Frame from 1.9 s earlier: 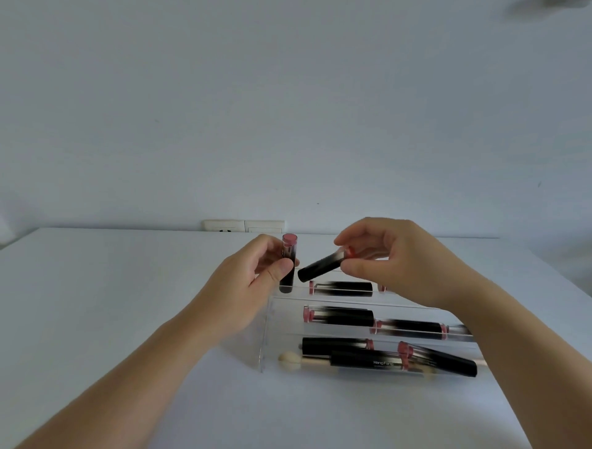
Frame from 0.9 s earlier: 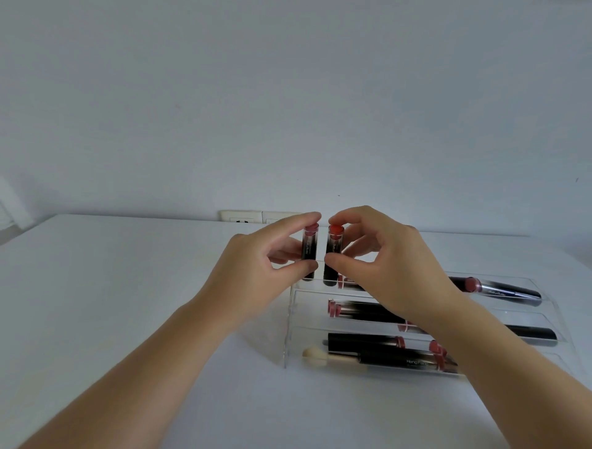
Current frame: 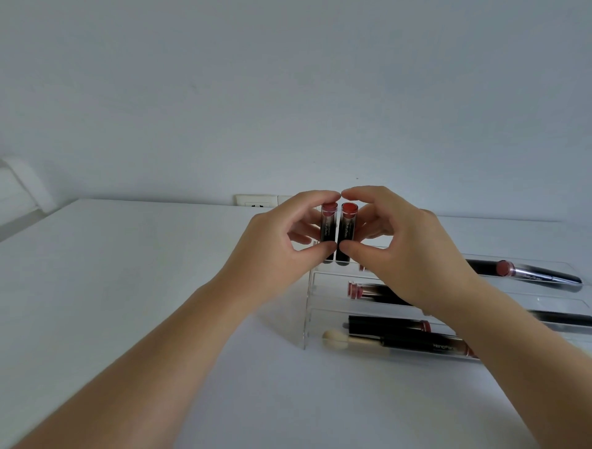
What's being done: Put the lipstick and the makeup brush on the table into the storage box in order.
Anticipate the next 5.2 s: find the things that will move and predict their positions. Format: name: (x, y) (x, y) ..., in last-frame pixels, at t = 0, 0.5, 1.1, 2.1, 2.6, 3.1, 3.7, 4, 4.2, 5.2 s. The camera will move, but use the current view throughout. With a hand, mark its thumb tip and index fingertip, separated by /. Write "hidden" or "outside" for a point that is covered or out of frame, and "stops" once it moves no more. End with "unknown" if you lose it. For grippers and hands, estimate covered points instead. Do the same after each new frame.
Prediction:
black lipstick tube with coral end: (363, 268) (363, 268) (363, 268) (363, 268) (429, 260) (389, 236) (365, 235) stops
left hand: (330, 244)/(337, 195) (331, 245)/(328, 184) (332, 248)/(328, 194) (344, 263)/(337, 242) (346, 246)/(341, 212) (353, 243)/(350, 218) (354, 245)/(351, 226) stops
right hand: (344, 245)/(338, 198) (343, 246)/(338, 190) (348, 249)/(350, 185) (381, 258)/(353, 262) (400, 247)/(382, 257) (382, 219)/(371, 202) (366, 241)/(366, 210) (361, 239)/(360, 205) (361, 239)/(357, 209) (358, 245)/(355, 209)

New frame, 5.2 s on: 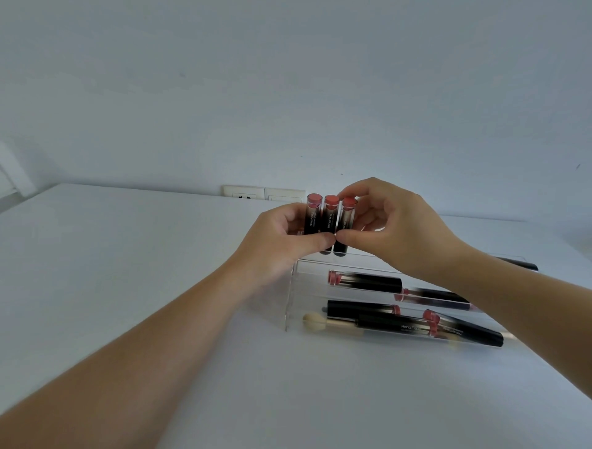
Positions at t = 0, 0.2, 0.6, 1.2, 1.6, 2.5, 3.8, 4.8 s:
black lipstick tube with dusty-rose end: hidden hidden hidden hidden hidden (501, 265) (368, 229) (361, 229)
left hand: (335, 238)/(334, 217) (335, 238)/(337, 217) (336, 239)/(339, 217) (334, 240)/(337, 219) (335, 242)/(334, 217) (335, 254)/(337, 233) stops
right hand: (339, 235)/(337, 202) (340, 236)/(337, 202) (340, 238)/(336, 203) (341, 238)/(333, 200) (341, 240)/(335, 196) (471, 273)/(454, 262) (369, 231)/(368, 201) (361, 235)/(353, 182)

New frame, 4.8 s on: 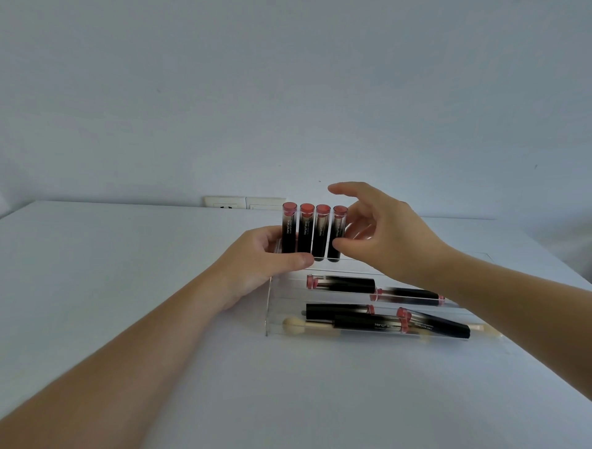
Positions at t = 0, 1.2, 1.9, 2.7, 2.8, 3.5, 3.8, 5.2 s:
black lipstick tube with dusty-rose end: (337, 234) (336, 234) (352, 225) stops
black lipstick tube with pink end: (341, 283) (341, 283) (341, 283) (350, 282) (353, 279) (386, 272) (380, 267) (348, 255)
black lipstick tube with pink end: hidden hidden hidden hidden hidden (349, 287) (348, 283) (300, 266)
left hand: (313, 259)/(316, 236) (312, 260)/(316, 238) (272, 251)/(235, 258) (320, 279)/(315, 274) (319, 279)/(317, 273) (335, 278)/(325, 271) (325, 279)/(325, 270) (308, 252)/(310, 239)
right hand: (336, 240)/(325, 190) (335, 247)/(328, 191) (352, 280)/(341, 263) (345, 276)/(342, 273) (351, 270)/(344, 265) (390, 280)/(381, 273) (387, 274)/(378, 272) (343, 262)/(347, 253)

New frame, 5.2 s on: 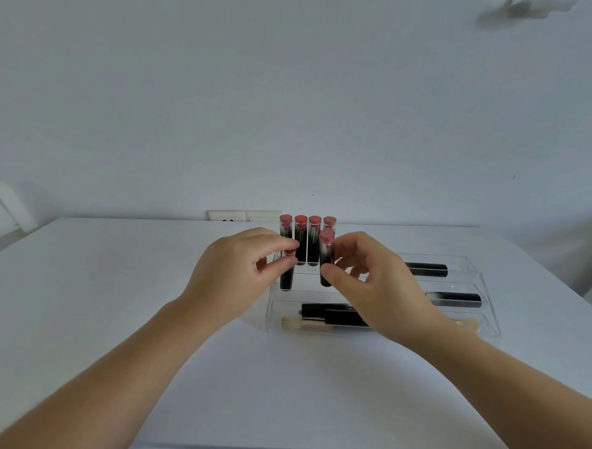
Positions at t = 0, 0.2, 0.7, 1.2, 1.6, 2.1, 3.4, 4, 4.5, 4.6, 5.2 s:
black lipstick tube with pink end: (327, 258) (319, 259) (305, 262) (302, 271) (299, 267) stops
left hand: (294, 257)/(296, 246) (287, 259)/(288, 242) (282, 271)/(289, 241) (281, 273)/(285, 235) (282, 277)/(284, 235) (282, 277)/(283, 233) (283, 276)/(285, 233) (283, 275)/(284, 233) (285, 277)/(282, 233) (284, 276)/(282, 232) (292, 277)/(273, 229)
right hand: (323, 265)/(325, 257) (315, 267)/(319, 244) (298, 269)/(294, 232) (289, 278)/(293, 246) (298, 272)/(290, 245) (297, 270)/(290, 243) (295, 271)/(287, 237) (297, 269)/(288, 239) (294, 271)/(288, 236) (297, 268)/(291, 234) (372, 270)/(359, 279)

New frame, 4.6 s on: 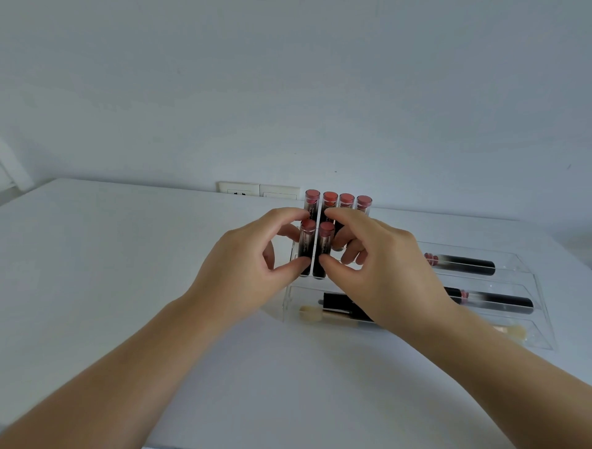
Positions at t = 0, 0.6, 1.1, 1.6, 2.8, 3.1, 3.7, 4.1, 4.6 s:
black lipstick tube with red end: (452, 294) (452, 294) (452, 294) (425, 293) (372, 267) (363, 268) (345, 259) (341, 259) (340, 257)
left hand: (306, 262)/(308, 211) (316, 265)/(294, 207) (319, 281)/(311, 229) stops
right hand: (323, 254)/(318, 214) (412, 264)/(394, 272) (394, 281)/(373, 282) (393, 287)/(382, 289) (355, 245)/(358, 235) (370, 251)/(354, 239) (350, 246)/(344, 237) (348, 251)/(340, 237) (346, 252)/(338, 235)

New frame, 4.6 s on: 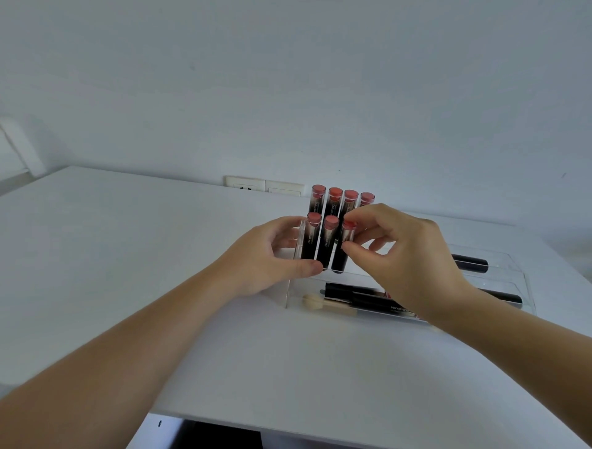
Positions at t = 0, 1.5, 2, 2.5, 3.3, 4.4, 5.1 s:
black lipstick tube with rose end: (465, 263) (465, 263) (465, 263) (492, 269) (478, 238) (387, 259) (373, 256)
right hand: (348, 244)/(342, 228) (347, 247)/(342, 226) (440, 232)/(426, 229) (438, 254)/(434, 263) (451, 218)/(435, 208) (382, 239)/(374, 229) (373, 238)/(368, 229)

